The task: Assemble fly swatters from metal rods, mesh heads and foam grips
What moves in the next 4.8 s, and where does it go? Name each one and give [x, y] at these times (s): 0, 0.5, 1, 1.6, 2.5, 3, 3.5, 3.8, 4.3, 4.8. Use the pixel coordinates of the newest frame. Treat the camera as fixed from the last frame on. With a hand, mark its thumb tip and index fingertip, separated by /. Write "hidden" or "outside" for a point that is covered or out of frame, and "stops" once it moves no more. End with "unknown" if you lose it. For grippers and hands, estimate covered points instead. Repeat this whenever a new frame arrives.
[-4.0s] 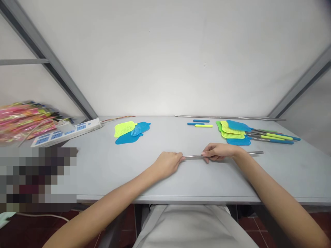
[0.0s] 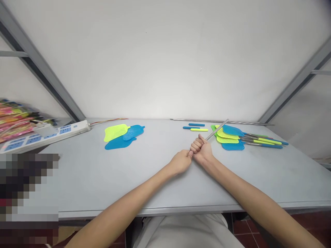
silver metal rod: [204, 141] [214, 131] [220, 135] [220, 135] [218, 136] [218, 133] [217, 133] [218, 133] [230, 128] [224, 133]
left hand: [193, 152]/[190, 161] [195, 148]/[191, 156] [191, 148]/[190, 149] [190, 146]/[189, 148] [192, 145]/[189, 154] [192, 151]/[189, 159] [190, 149]/[187, 159] [190, 148]/[187, 158] [191, 147]/[191, 155] [194, 151]/[193, 155]
right hand: [199, 135]/[203, 145] [208, 123]/[210, 137] [220, 124]/[223, 133] [221, 126]/[224, 133] [217, 127]/[222, 134] [217, 121]/[220, 133] [219, 121]/[220, 135] [219, 122]/[219, 136] [226, 117]/[226, 133] [217, 125]/[213, 141]

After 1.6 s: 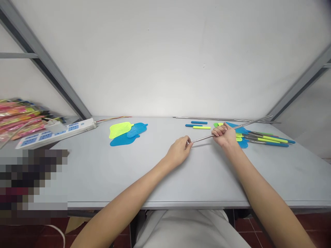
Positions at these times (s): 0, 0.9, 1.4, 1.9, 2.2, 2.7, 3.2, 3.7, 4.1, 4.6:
silver metal rod: [222, 132] [220, 133] [221, 130] [220, 130] [221, 130] [233, 125] [226, 130] [218, 134] [215, 135] [221, 128]
left hand: [192, 143]/[192, 145] [194, 142]/[191, 151] [194, 148]/[192, 156] [193, 146]/[190, 156] [192, 145]/[189, 155] [194, 144]/[194, 151] [196, 148]/[196, 152] [193, 152]/[193, 157] [194, 151]/[194, 159] [198, 146]/[197, 154]
right hand: [224, 123]/[228, 131] [220, 124]/[225, 132] [220, 118]/[222, 130] [222, 118]/[222, 132] [222, 119]/[222, 133] [229, 114]/[229, 130] [220, 122]/[216, 138] [211, 127]/[211, 142] [209, 129]/[208, 144] [212, 123]/[212, 137]

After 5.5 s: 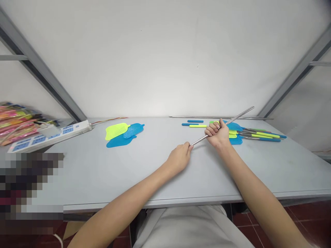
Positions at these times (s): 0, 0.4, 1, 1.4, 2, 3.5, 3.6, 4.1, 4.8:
left hand: [193, 146]/[191, 152] [195, 148]/[190, 156] [193, 147]/[190, 153] [194, 148]/[191, 154] [195, 149]/[193, 159] [198, 144]/[198, 156] stops
right hand: [222, 118]/[220, 128] [216, 119]/[215, 130] [215, 119]/[215, 130] [215, 119]/[216, 130] [212, 117]/[213, 129] [209, 117]/[213, 127] [209, 117]/[213, 127] [219, 115]/[222, 124] [216, 116]/[220, 125]

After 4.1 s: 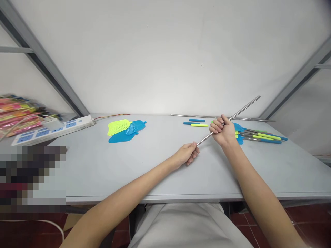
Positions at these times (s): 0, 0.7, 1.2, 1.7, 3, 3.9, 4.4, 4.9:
left hand: [197, 141]/[199, 153] [197, 143]/[198, 154] [199, 145]/[197, 154] [198, 146]/[195, 157] [198, 145]/[196, 155] [201, 146]/[203, 155] stops
right hand: [221, 114]/[224, 124] [218, 115]/[221, 124] [217, 116]/[221, 125] [215, 118]/[220, 130] [211, 120]/[216, 132] [220, 115]/[223, 122] [224, 115]/[226, 123] [229, 114]/[232, 124]

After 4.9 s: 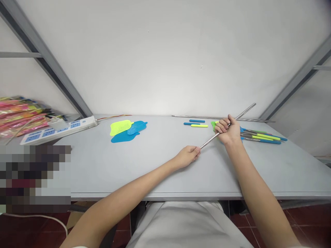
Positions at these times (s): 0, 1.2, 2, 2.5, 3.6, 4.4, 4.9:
silver metal rod: [221, 131] [219, 129] [223, 129] [222, 130] [222, 127] [207, 132] [197, 133]
left hand: [201, 148]/[197, 157] [199, 146]/[194, 156] [198, 140]/[200, 154] [202, 143]/[197, 154] [194, 136]/[198, 146] [187, 131]/[188, 134] [179, 127]/[186, 129]
right hand: [228, 115]/[231, 124] [223, 115]/[225, 129] [230, 112]/[232, 125] [230, 113]/[232, 126] [229, 113]/[230, 125] [225, 124]/[229, 127] [217, 130]/[222, 133]

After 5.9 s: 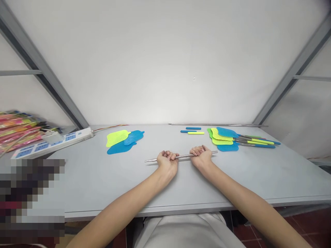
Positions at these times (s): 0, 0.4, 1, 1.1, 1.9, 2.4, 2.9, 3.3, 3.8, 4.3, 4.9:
silver metal rod: [183, 156] [181, 160] [184, 152] [185, 152] [190, 151] [196, 150] stops
left hand: [166, 151]/[166, 154] [168, 155]/[169, 159] [170, 147]/[170, 150] [170, 147]/[171, 149] [178, 147]/[185, 146] [190, 150]/[197, 159] [190, 150]/[199, 156] [188, 151]/[195, 155] [187, 151]/[192, 154] stops
right hand: [202, 145]/[204, 153] [196, 148]/[199, 157] [199, 143]/[203, 150] [200, 143]/[203, 149] [206, 141]/[210, 145] [213, 136]/[214, 139] [210, 138]/[214, 142] [211, 138]/[213, 145] [212, 138]/[213, 144] [212, 137]/[213, 144] [213, 134]/[213, 143]

